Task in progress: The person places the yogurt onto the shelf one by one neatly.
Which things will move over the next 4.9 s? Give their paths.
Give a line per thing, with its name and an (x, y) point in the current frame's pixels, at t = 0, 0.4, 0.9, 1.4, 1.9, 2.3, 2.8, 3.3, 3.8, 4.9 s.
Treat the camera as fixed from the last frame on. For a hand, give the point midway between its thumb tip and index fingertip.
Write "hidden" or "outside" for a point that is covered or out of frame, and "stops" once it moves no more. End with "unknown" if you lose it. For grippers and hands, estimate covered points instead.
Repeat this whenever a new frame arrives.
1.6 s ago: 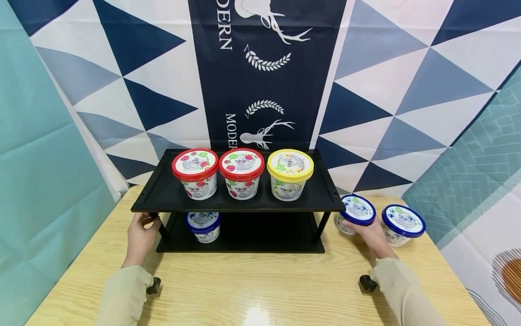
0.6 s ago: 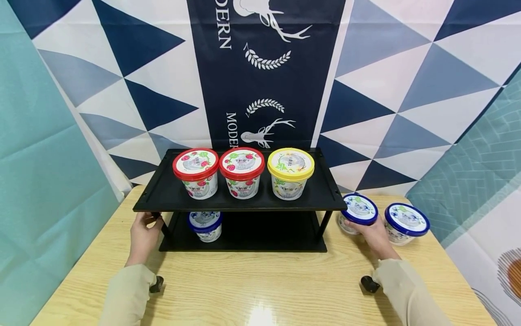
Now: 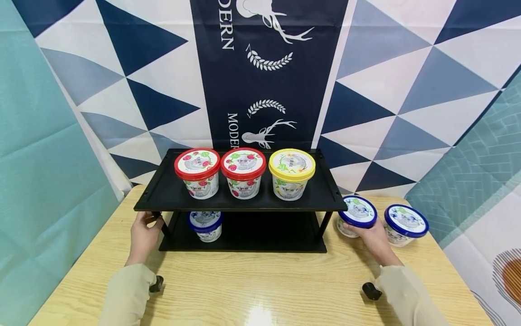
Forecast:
yogurt tub with blue lid: (357, 216) (356, 217) (357, 218) (356, 220) (356, 227) (353, 230) (350, 233) (345, 235) (338, 237) (327, 241)
right hand: (366, 214) (365, 216) (368, 219) (367, 222) (368, 228) (366, 232) (362, 234) (357, 238) (348, 241) (336, 242)

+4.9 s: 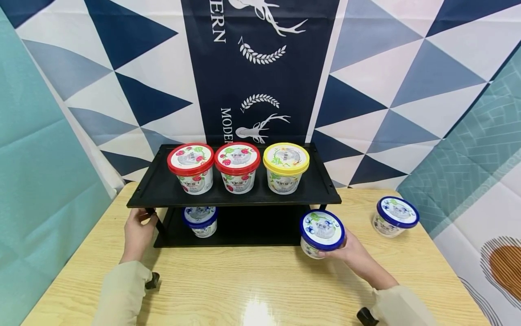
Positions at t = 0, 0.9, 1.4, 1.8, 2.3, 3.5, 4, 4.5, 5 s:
yogurt tub with blue lid: (322, 234) (314, 234) (311, 233) (308, 232) (304, 232) (296, 233) (293, 231) (288, 230) (284, 229)
right hand: (330, 235) (324, 234) (322, 232) (319, 233) (315, 233) (307, 233) (304, 232) (298, 232) (295, 231)

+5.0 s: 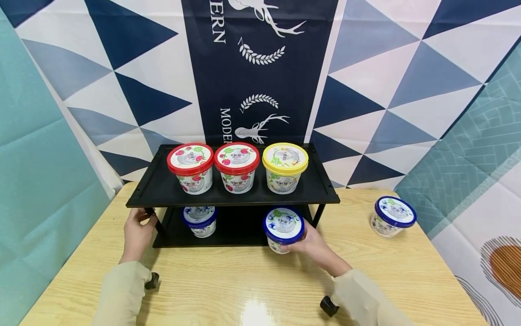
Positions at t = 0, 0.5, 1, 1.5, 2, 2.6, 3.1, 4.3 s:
yogurt tub with blue lid: (283, 229) (278, 225) (274, 224) (270, 223) (265, 222) (255, 222) (252, 221) (243, 221)
right hand: (294, 231) (288, 226) (284, 224) (279, 221) (275, 220) (266, 218) (263, 218) (253, 217)

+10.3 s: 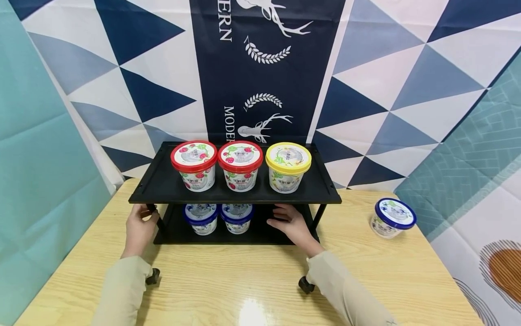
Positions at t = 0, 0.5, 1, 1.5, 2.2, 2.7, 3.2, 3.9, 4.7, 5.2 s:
right hand: (281, 211) (294, 211) (307, 214) (317, 220) (341, 225) (363, 228) (383, 234) (414, 238) (416, 231) (410, 225)

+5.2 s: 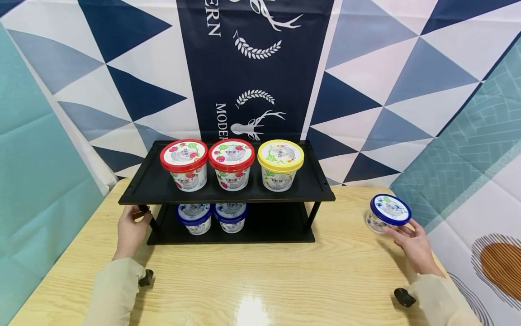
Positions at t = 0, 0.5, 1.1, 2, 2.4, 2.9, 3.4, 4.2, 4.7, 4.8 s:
yogurt tub with blue lid: (388, 214) (388, 213) (388, 213) (389, 213) (389, 213) (388, 214) (384, 214) (375, 214) (369, 214) (368, 214)
right hand: (406, 222) (399, 218) (397, 218) (395, 215) (395, 215) (394, 216) (391, 213) (383, 214) (379, 215) (378, 215)

